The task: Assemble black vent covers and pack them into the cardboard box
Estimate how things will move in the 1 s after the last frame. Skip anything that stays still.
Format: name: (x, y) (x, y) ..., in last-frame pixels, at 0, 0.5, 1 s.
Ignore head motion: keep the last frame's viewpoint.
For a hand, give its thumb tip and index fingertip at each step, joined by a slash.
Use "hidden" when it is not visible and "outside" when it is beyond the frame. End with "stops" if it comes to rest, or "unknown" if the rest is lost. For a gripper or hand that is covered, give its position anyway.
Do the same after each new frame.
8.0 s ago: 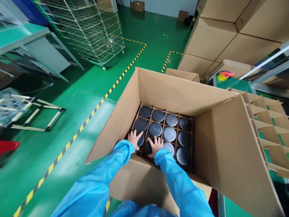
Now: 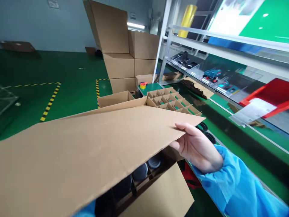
flat cardboard sheet: (90, 154) (97, 169) (121, 169)
right hand: (174, 125)/(172, 124) (155, 159)/(151, 160) (149, 182)/(152, 188)

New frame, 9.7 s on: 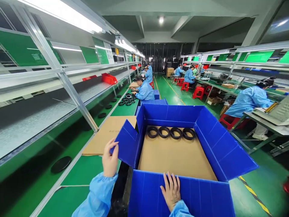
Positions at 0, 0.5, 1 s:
left hand: (118, 147)/(118, 145) (114, 165)/(113, 162) unknown

